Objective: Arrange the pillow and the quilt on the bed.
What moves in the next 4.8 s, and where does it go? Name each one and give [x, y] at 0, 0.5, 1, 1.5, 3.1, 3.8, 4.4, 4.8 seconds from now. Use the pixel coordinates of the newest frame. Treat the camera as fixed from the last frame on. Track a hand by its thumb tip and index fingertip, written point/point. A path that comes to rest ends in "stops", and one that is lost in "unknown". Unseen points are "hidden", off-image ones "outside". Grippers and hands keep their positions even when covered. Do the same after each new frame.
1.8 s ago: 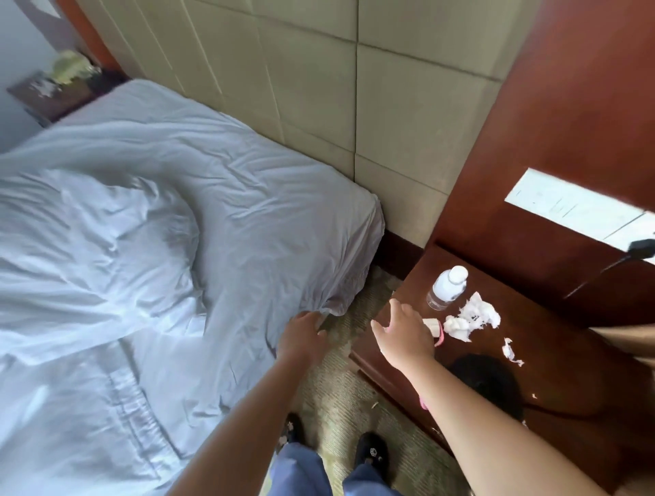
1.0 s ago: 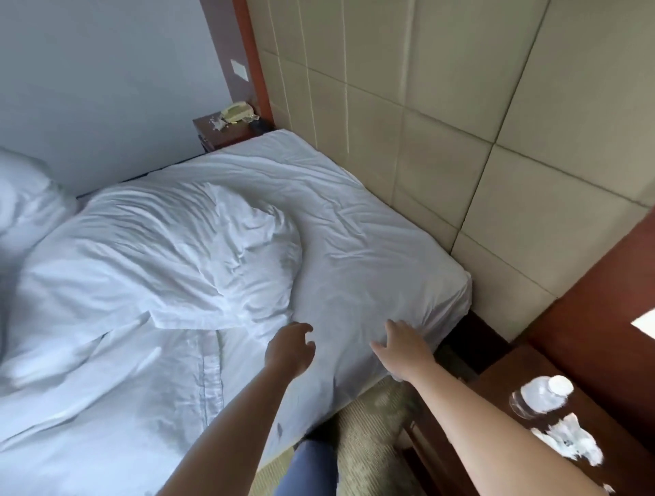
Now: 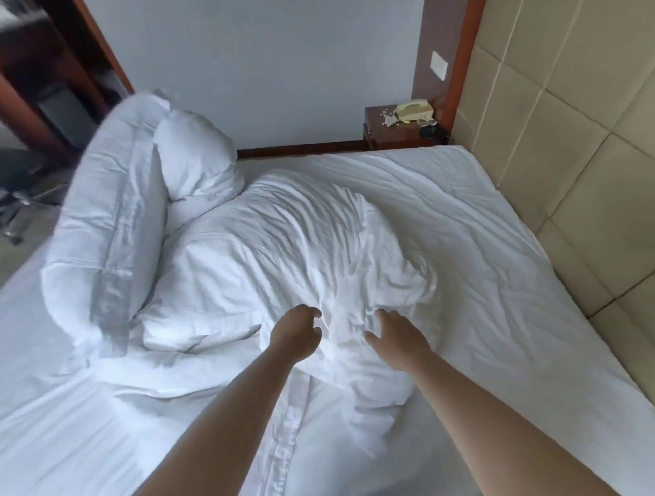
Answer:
white pillow: [107, 220] [107, 220] [107, 220] [101, 232] [213, 224] [220, 305] [194, 329] [192, 331]
left hand: [314, 321]/[319, 306] [194, 357]/[199, 338] [99, 283]/[111, 270] [45, 245]/[58, 230] [232, 212]/[235, 215] [193, 283]/[138, 293] [169, 326]/[119, 323] [178, 321]/[151, 334]
right hand: [366, 327]/[377, 307] [269, 341]/[279, 322] [164, 285]/[182, 265] [83, 244]/[127, 229] [203, 185]/[179, 125] [241, 281]/[263, 275] [205, 292]/[247, 261] [211, 290]/[233, 290]

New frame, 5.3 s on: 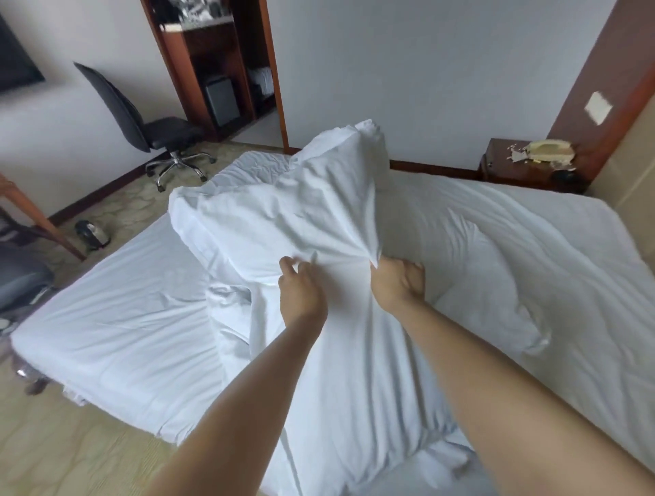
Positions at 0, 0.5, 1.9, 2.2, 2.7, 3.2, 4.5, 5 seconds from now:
white pillow: [333, 286] [490, 339] outside [650, 328] stops
white quilt: [450, 266] [450, 266] [450, 266] [450, 266] [450, 266] [450, 266] [364, 285] [365, 264]
left hand: [299, 274]/[307, 273] [455, 242]/[467, 246] outside outside [654, 284]/[644, 274] [569, 282]/[570, 264] [400, 383]/[409, 369] [428, 374]/[445, 354]
right hand: [376, 258]/[380, 262] [587, 246]/[578, 253] outside outside outside [635, 283]/[646, 267] [440, 421]/[440, 395] [536, 351]/[529, 341]

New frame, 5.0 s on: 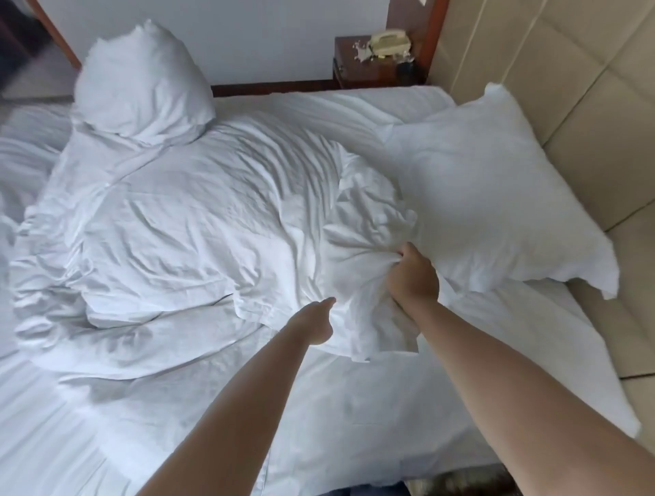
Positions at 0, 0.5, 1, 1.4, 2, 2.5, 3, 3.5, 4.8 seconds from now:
white quilt: [210, 230] [175, 237] [170, 235] [219, 231] [219, 231] [174, 266] [154, 268] outside outside
left hand: [318, 325]/[332, 295] [387, 341]/[372, 291] [315, 271]/[311, 275] [291, 304]/[297, 283] [210, 396]/[201, 361] [202, 420]/[194, 366] [128, 429]/[154, 414] outside outside
right hand: [405, 264]/[397, 255] [470, 187]/[466, 190] [389, 210]/[389, 221] [361, 282]/[358, 269] [259, 360]/[258, 339] [219, 413]/[233, 391] [174, 434]/[199, 378] outside outside

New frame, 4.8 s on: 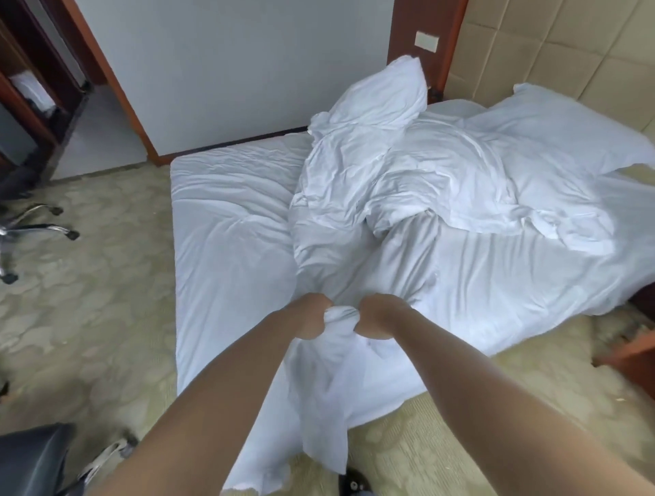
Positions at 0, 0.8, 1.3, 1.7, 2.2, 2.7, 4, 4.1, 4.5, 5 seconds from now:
white quilt: [409, 199] [228, 260] [357, 233] [357, 233] [357, 233] [357, 233] [372, 227] [369, 225] [350, 228] [304, 238]
left hand: [316, 319]/[324, 316] [80, 412]/[119, 402] outside/[124, 463] [63, 419]/[117, 395] [110, 265]/[144, 257] [174, 196]/[201, 198] [261, 182]/[279, 183] [260, 178]/[277, 179] [243, 166]/[259, 163] [142, 176]/[153, 181]
right hand: [358, 320]/[363, 313] [95, 463]/[140, 439] outside/[171, 491] [136, 470]/[163, 412] [151, 295]/[173, 271] [212, 225]/[228, 215] [267, 208]/[283, 205] [258, 204]/[269, 204] [219, 184]/[226, 190] [148, 197]/[158, 201]

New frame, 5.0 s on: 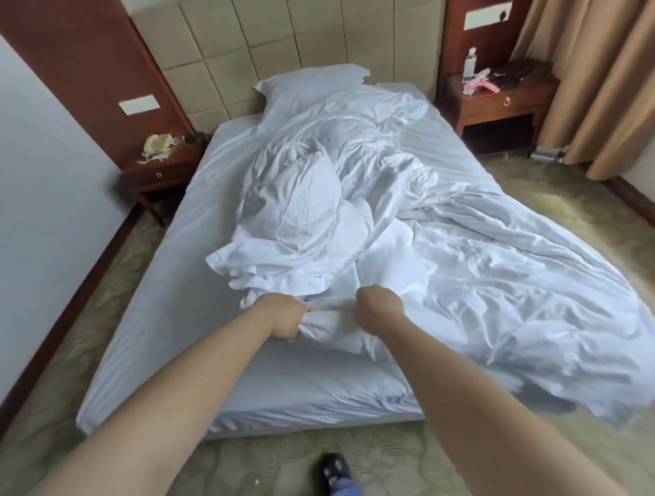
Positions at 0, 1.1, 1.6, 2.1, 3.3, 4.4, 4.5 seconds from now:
white quilt: [389, 225] [371, 242] [371, 242] [365, 241] [276, 255] [138, 267] [129, 269]
left hand: [292, 329]/[298, 321] [157, 389]/[179, 371] [245, 281]/[270, 254] [276, 268]/[286, 262] [57, 315]/[65, 313] outside outside
right hand: [366, 302]/[364, 300] [251, 407]/[256, 376] [271, 322]/[296, 292] [282, 299]/[311, 285] [104, 294]/[113, 302] outside outside

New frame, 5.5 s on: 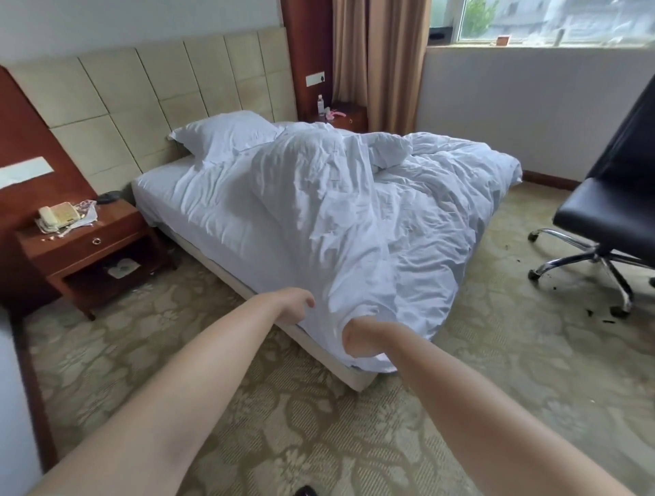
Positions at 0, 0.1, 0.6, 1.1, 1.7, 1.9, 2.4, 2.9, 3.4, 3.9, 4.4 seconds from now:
white quilt: [374, 210] [370, 211] [370, 211] [370, 211] [370, 211] [370, 211] [359, 203] [348, 179] [286, 166] [278, 163] [301, 146]
left hand: [295, 306]/[312, 300] [289, 298]/[305, 292] [265, 242]/[281, 237] [285, 217]/[295, 213] [334, 202]/[341, 206] [340, 205]/[347, 208] [344, 199]/[348, 204] [300, 171]/[304, 176] [220, 181]/[227, 185] [216, 177]/[229, 184] [259, 164]/[270, 167]
right hand: [352, 342]/[349, 341] [349, 338]/[344, 333] [314, 262]/[311, 250] [317, 226]/[321, 218] [355, 214]/[361, 213] [359, 218]/[370, 216] [339, 217]/[340, 219] [306, 191]/[307, 193] [231, 203]/[239, 202] [244, 193]/[255, 193] [280, 165]/[295, 165]

